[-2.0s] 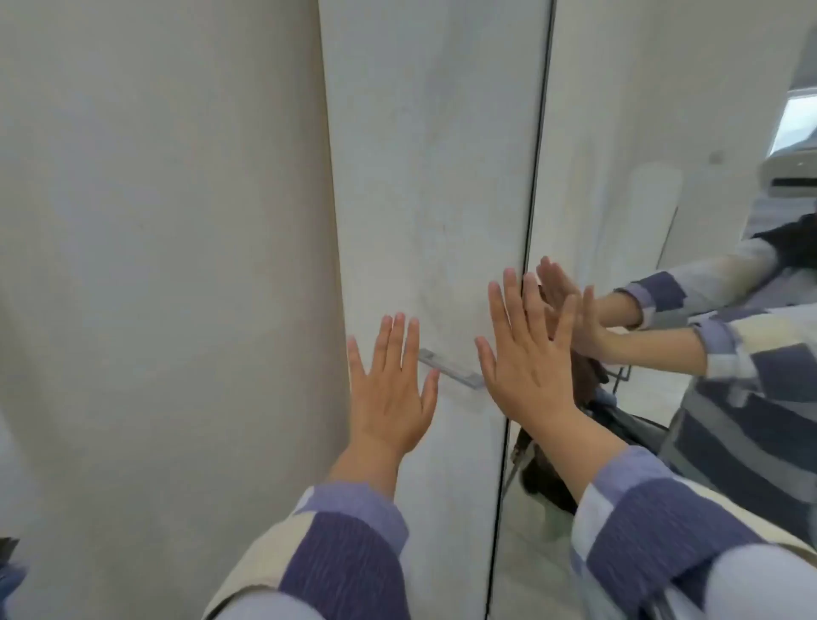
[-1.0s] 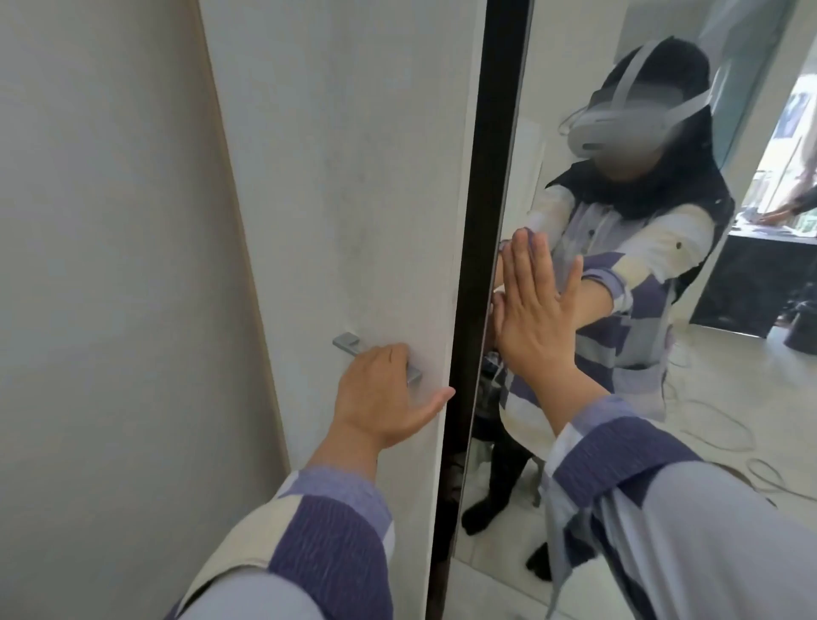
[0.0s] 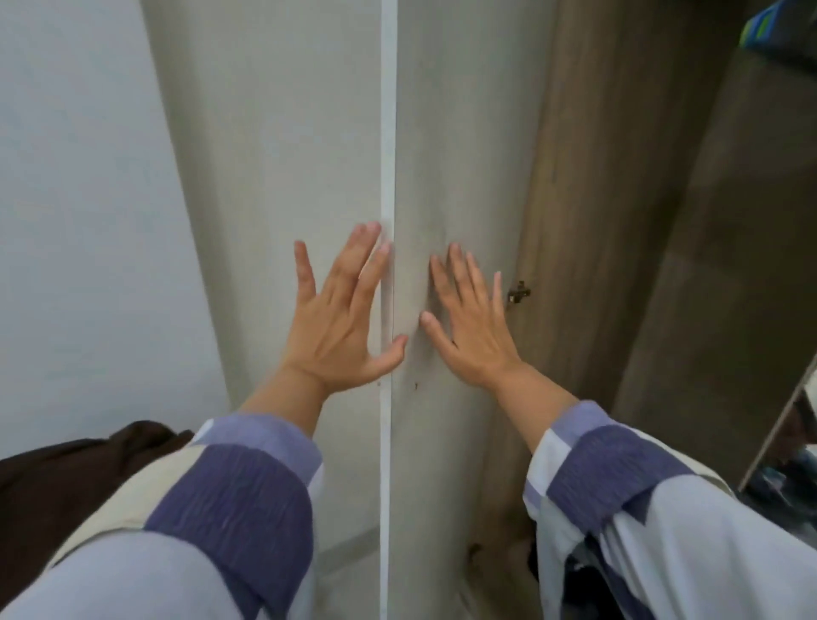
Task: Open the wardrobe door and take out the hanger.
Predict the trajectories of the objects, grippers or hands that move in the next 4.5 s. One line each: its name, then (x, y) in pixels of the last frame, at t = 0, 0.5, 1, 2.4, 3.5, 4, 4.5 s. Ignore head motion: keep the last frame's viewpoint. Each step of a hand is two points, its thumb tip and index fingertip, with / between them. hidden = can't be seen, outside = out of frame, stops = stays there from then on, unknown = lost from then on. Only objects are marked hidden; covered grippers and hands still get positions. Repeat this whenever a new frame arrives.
white wardrobe door: (453, 243) (398, 157) (394, 157) (308, 430) stops
green plastic hanger: (753, 28) (753, 28) (753, 28) (753, 28) outside (697, 59) (686, 192)
blue plastic hanger: (776, 28) (776, 28) (776, 28) (776, 28) (778, 13) (764, 28) outside
left hand: (404, 330)/(383, 237) (363, 243)/(350, 189) (364, 231)/(350, 182) (743, 29)/(744, 20) outside (684, 69)/(699, 76) (657, 203)/(665, 214)
right hand: (426, 310)/(439, 254) (389, 225)/(396, 182) (403, 226)/(397, 188) (815, 80)/outside (811, 82)/(792, 66) (776, 102)/(795, 53) (678, 177)/(665, 203)

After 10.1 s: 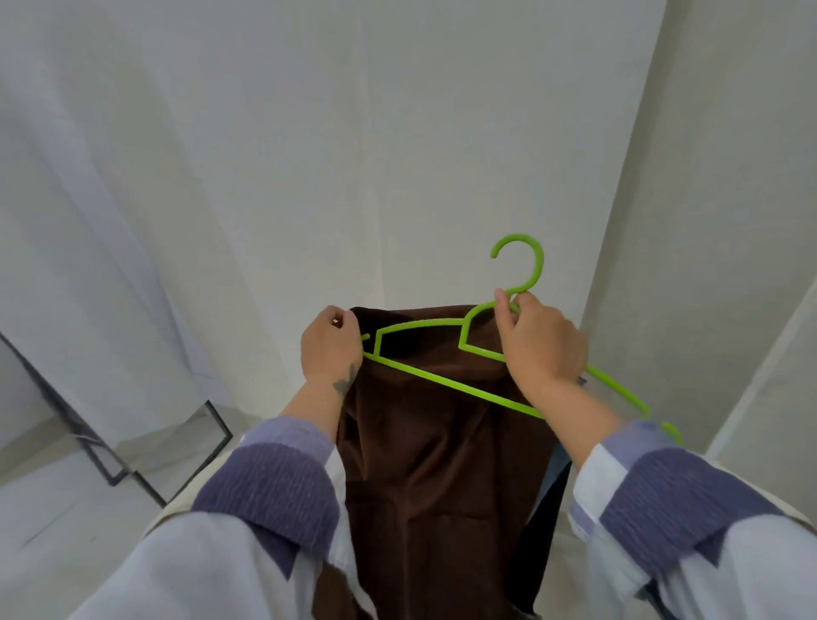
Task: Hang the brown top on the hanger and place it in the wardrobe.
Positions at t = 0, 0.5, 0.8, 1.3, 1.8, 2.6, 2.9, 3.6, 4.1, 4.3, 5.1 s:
green plastic hanger: (498, 352) (456, 333) (458, 319) (460, 306) (427, 268) (404, 260) (453, 249) outside hidden hidden hidden
brown top: (434, 467) (426, 446) (423, 441) (428, 442) (422, 434) (399, 461) (438, 494) outside hidden hidden hidden
left hand: (342, 312)/(350, 326) (409, 289)/(415, 297) (354, 272)/(357, 259) (412, 246)/(417, 253) (402, 226)/(384, 236) (356, 210)/(338, 232) (391, 197)/(372, 224) outside unknown
right hand: (503, 288)/(516, 309) (468, 275)/(464, 299) (481, 258)/(474, 287) (466, 240)/(461, 259) (463, 326)/(472, 318) (504, 327)/(490, 301) (538, 375)/(591, 343) outside unknown

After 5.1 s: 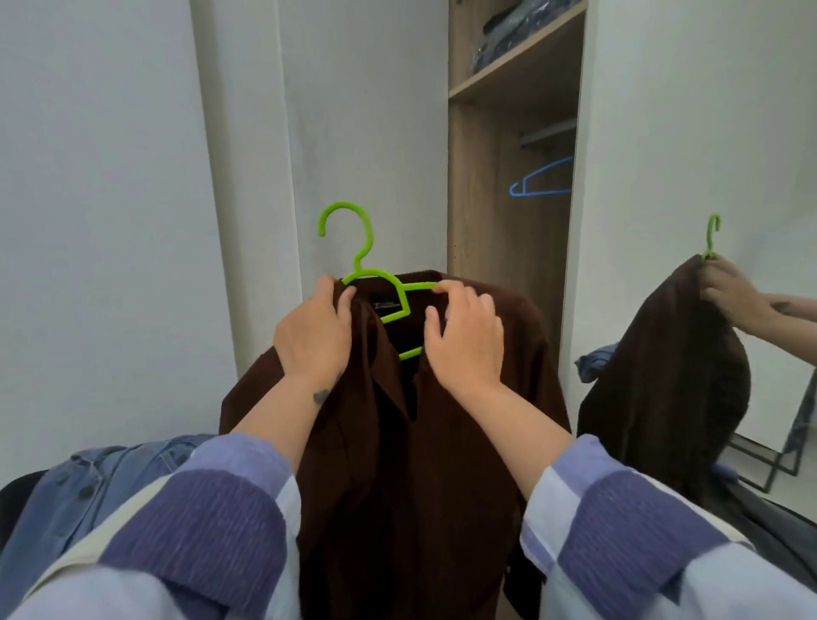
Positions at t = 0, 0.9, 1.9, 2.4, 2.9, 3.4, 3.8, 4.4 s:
green plastic hanger: (380, 317) (427, 336) (488, 292) (508, 250) (511, 205) (558, 156) (581, 137) (580, 155)
blue plastic hanger: (551, 179) (551, 179) (551, 179) (551, 179) (540, 175) (562, 172) (541, 161) (500, 168)
brown top: (408, 467) (395, 478) (502, 410) (531, 338) (532, 279) (552, 250) (581, 238) (564, 271)
left hand: (348, 283)/(333, 298) (347, 299)/(338, 329) (441, 272)/(440, 278) (496, 244)/(499, 254) (533, 199)/(532, 184) (547, 174)/(546, 181) (521, 162)/(525, 160) (484, 167)/(483, 172)
right hand: (431, 304)/(435, 284) (441, 297)/(429, 279) (562, 295)/(561, 316) (518, 263)/(515, 269) (519, 212)/(512, 213) (541, 167)/(551, 171) (566, 152)/(579, 155) (557, 179)/(579, 174)

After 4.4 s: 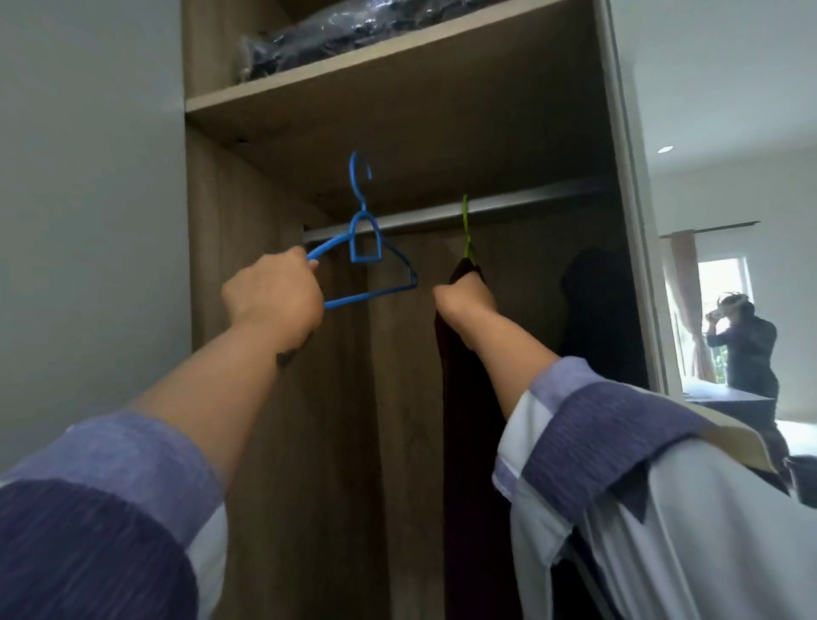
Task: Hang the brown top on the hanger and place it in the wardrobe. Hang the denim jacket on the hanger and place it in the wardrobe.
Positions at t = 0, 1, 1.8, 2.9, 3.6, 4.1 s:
right hand: (438, 289)/(458, 285) outside unknown

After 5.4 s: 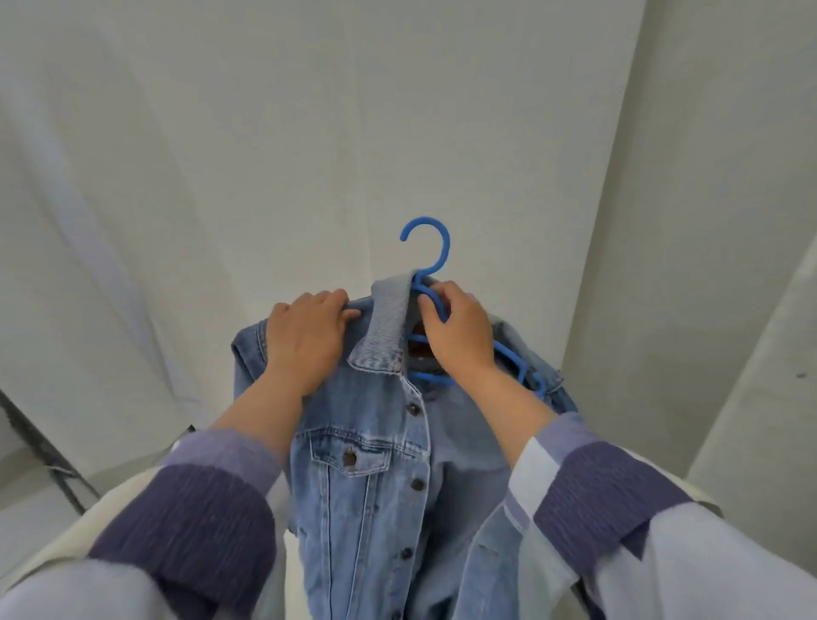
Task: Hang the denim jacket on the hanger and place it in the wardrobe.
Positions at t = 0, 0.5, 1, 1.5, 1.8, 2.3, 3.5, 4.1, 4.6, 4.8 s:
blue plastic hanger: (424, 340) (414, 337) (399, 345) (409, 322) (458, 332) outside hidden hidden hidden hidden
blue denim jacket: (408, 460) (418, 461) (410, 468) (411, 507) (463, 595) outside hidden hidden hidden hidden
left hand: (343, 301)/(336, 313) (343, 314)/(335, 330) (339, 321)/(315, 349) (337, 304)/(313, 344) (368, 291)/(323, 342) (687, 281)/(623, 348) outside outside unknown
right hand: (425, 294)/(424, 304) (519, 399)/(551, 386) (581, 363)/(583, 366) (634, 304)/(623, 303) (804, 345)/(772, 341) outside unknown

